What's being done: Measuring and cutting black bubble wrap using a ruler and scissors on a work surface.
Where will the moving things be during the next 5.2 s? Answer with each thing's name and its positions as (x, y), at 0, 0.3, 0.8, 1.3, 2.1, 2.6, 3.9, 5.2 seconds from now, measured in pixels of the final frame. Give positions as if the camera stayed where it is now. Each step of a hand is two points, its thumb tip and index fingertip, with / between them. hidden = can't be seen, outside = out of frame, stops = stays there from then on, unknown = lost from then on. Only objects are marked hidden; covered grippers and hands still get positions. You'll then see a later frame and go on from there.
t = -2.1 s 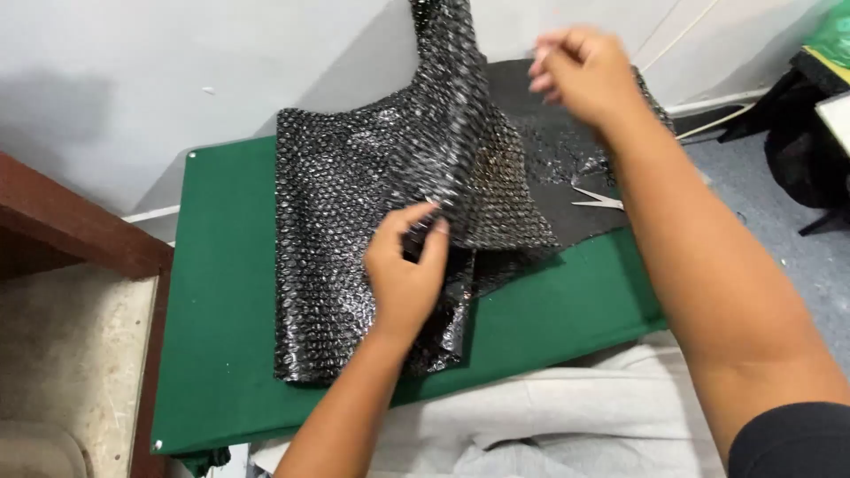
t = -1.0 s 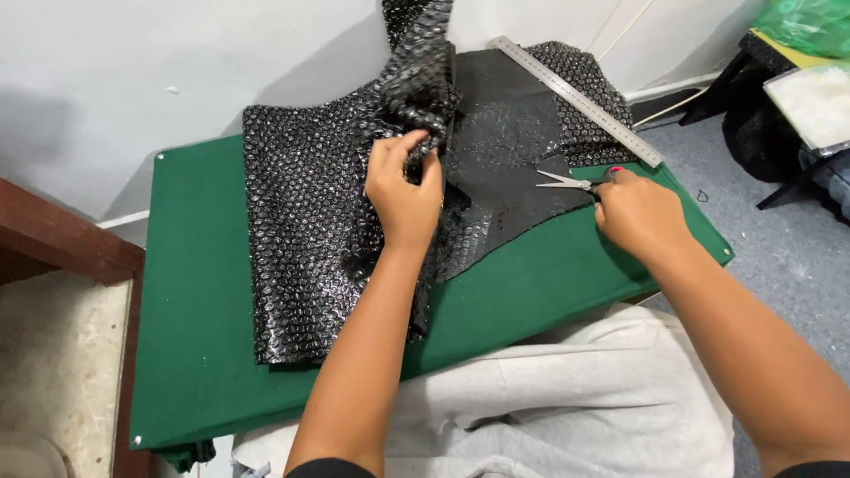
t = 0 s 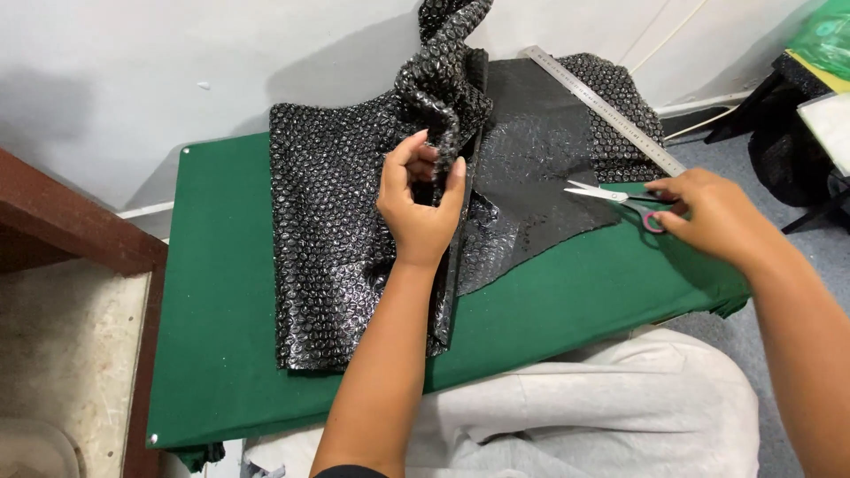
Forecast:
black bubble wrap piece: (436, 133) (439, 132) (397, 106) (395, 104) (402, 103) (406, 104) stops
scissors with black and pink handles: (627, 199) (649, 107) (457, 104) (446, 154) (454, 162) (449, 151) stops
left hand: (456, 162)/(424, 135) (459, 169)/(440, 144) (412, 143)/(394, 141) (407, 146)/(391, 142) (426, 148)/(409, 131) (438, 154)/(423, 134) (436, 160)/(418, 118) (431, 165)/(405, 113)
right hand: (660, 218)/(645, 189) (663, 140)/(669, 103) (481, 136)/(438, 103) (494, 181)/(435, 139) (479, 190)/(444, 125) (470, 189)/(445, 118) (477, 183)/(444, 119) (473, 181)/(451, 114)

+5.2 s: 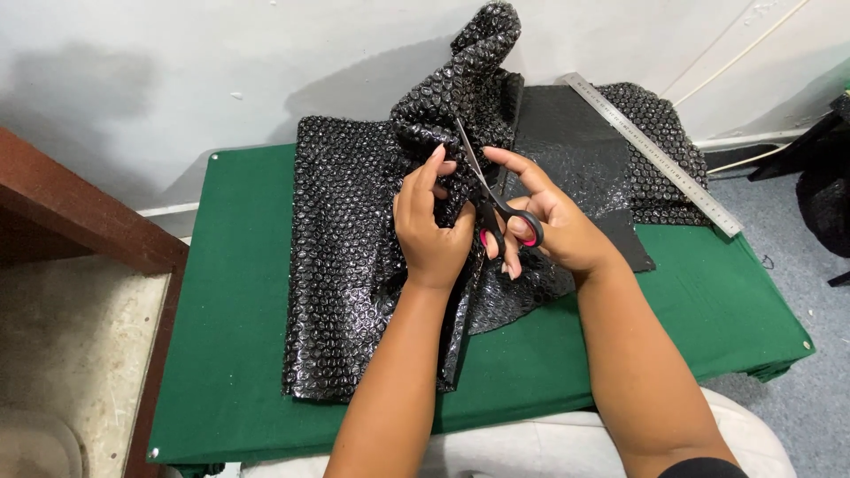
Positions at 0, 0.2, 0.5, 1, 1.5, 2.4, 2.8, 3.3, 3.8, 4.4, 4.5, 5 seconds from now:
black bubble wrap piece: (445, 135) (445, 134) (438, 136) (437, 138) (439, 129) (448, 135) (452, 133) (454, 134) (453, 134) (462, 135) stops
scissors with black and pink handles: (485, 193) (483, 193) (476, 192) (472, 190) (477, 171) (489, 177) (491, 179) (495, 179) (494, 178) (504, 174) stops
left hand: (462, 200)/(441, 149) (461, 199)/(440, 149) (466, 185)/(428, 159) (464, 183)/(443, 163) (469, 188)/(442, 142) (469, 197)/(453, 148) (474, 202)/(443, 141) (486, 200)/(459, 142) (482, 203)/(456, 141) (494, 206)/(473, 145) (496, 204)/(472, 146) (489, 208)/(473, 148)
right hand: (508, 227)/(489, 152) (504, 229)/(487, 153) (496, 234)/(479, 156) (498, 228)/(473, 154) (499, 200)/(464, 136) (511, 213)/(492, 134) (520, 216)/(495, 137) (521, 213)/(492, 138) (518, 213)/(496, 135) (538, 210)/(499, 134) (536, 210)/(503, 133) (536, 215)/(508, 131)

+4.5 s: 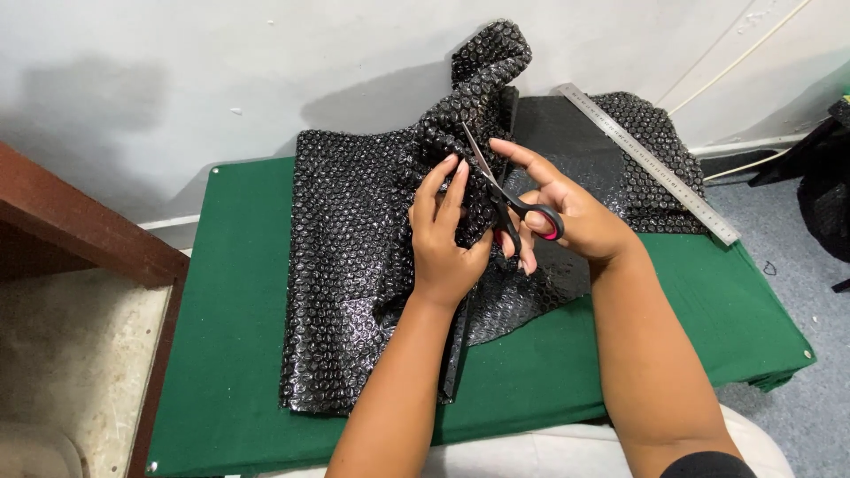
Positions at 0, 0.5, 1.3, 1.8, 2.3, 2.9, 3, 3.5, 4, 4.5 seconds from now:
scissors with black and pink handles: (495, 187) (496, 189) (499, 188) (496, 183) (501, 181) (502, 180) (506, 179) (508, 175) stops
left hand: (489, 216)/(463, 161) (483, 220)/(464, 162) (504, 223)/(468, 159) (503, 224)/(472, 158) (516, 230)/(480, 164) (506, 229)/(482, 164) (511, 232)/(487, 167) (505, 233)/(494, 171) (501, 235)/(493, 170) (500, 238)/(496, 173)
right hand: (526, 223)/(494, 146) (527, 228)/(499, 145) (532, 225)/(497, 150) (526, 220)/(497, 144) (533, 217)/(499, 145) (536, 216)/(501, 143) (547, 215)/(500, 142) (549, 210)/(507, 138) (540, 207)/(510, 135) (542, 204)/(509, 131)

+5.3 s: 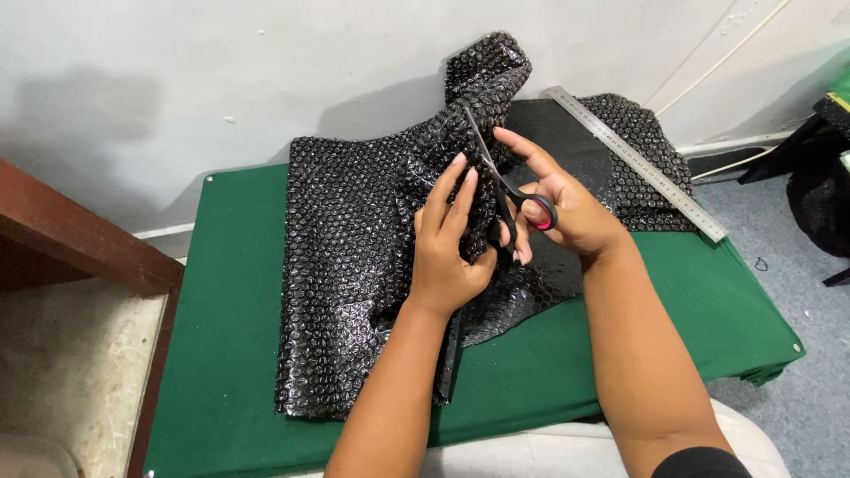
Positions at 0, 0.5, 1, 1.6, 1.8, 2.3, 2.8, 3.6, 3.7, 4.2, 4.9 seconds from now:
left hand: (493, 234)/(473, 167) (488, 239)/(481, 172) (481, 246)/(481, 171) (485, 241)/(473, 169) (482, 247)/(482, 172) (477, 246)/(477, 171) (478, 242)/(474, 169) (473, 245)/(474, 171) (476, 247)/(481, 175) (470, 243)/(472, 171) (467, 244)/(469, 171)
right hand: (520, 212)/(496, 135) (530, 207)/(495, 139) (517, 210)/(494, 137) (524, 212)/(492, 142) (524, 207)/(494, 136) (509, 215)/(495, 135) (515, 215)/(494, 136) (505, 218)/(494, 138) (518, 212)/(496, 137) (524, 216)/(498, 136) (502, 228)/(494, 139)

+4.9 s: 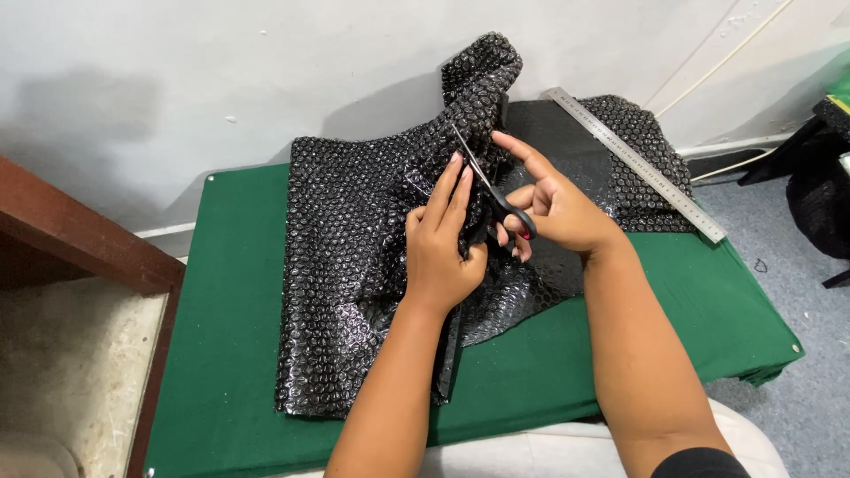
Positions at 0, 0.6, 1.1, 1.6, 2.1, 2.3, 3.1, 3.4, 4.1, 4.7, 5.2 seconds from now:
black bubble wrap piece: (445, 154) (452, 155) (450, 156) (451, 157) (466, 171) (486, 178) (456, 177) (458, 177) (451, 177) (451, 177) (471, 176)
scissors with black and pink handles: (485, 183) (498, 177) (490, 182) (577, 193) (603, 204) stops
left hand: (468, 243)/(470, 170) (474, 245)/(482, 175) (473, 244)/(482, 176) (444, 223)/(444, 170) (471, 242)/(491, 192) (493, 265)/(530, 223) (488, 251)/(507, 215) (501, 228)/(509, 243) (480, 215)/(473, 201) (498, 225)/(474, 204) (505, 243)/(503, 217)
right hand: (502, 227)/(495, 138) (520, 218)/(496, 135) (510, 223)/(498, 133) (600, 219)/(565, 178) (577, 175)/(591, 157) (528, 99)/(531, 103) (540, 151)/(531, 162) (513, 172)/(509, 162) (491, 188)/(493, 183) (487, 193)/(491, 185) (508, 164)/(521, 163)

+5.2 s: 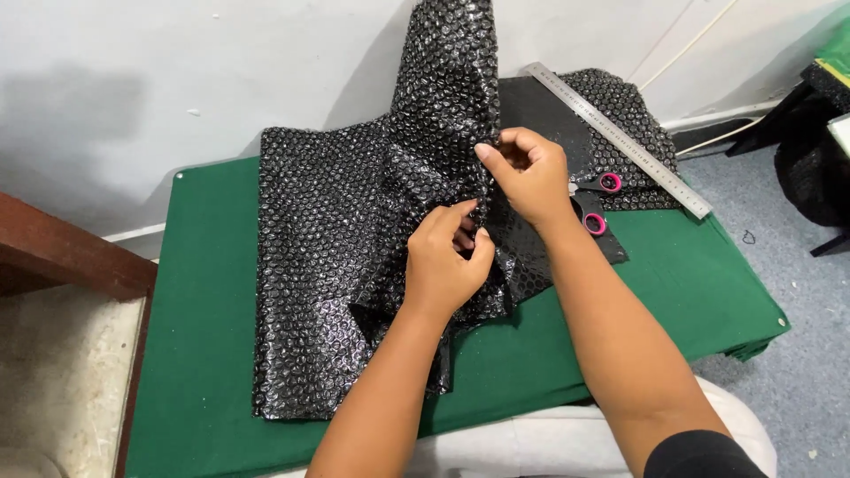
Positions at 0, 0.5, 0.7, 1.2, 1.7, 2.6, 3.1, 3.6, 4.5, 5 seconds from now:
black bubble wrap piece: (442, 162) (450, 163) (455, 163) (469, 167) (466, 171) (465, 169) (438, 160) (417, 156) stops
scissors with black and pink handles: (578, 190) (578, 190) (578, 190) (578, 190) (578, 190) (578, 190) (578, 190) (554, 201) (567, 189) (465, 152)
left hand: (479, 232)/(476, 204) (484, 236)/(487, 204) (485, 238)/(493, 207) (493, 247)/(502, 217) (492, 249)/(500, 217) (487, 250)/(494, 212) (464, 229)/(467, 197) (436, 213)/(433, 181) (445, 209)/(447, 195) (457, 211)/(451, 192)
right hand: (482, 147)/(495, 146) (496, 140)/(505, 149) (502, 133)/(510, 144) (528, 114)/(532, 151) (542, 85)/(553, 124) (547, 38)/(562, 74) (575, 141)/(575, 145) (582, 211)/(584, 189) (597, 212)/(594, 176) (491, 171)/(460, 166)

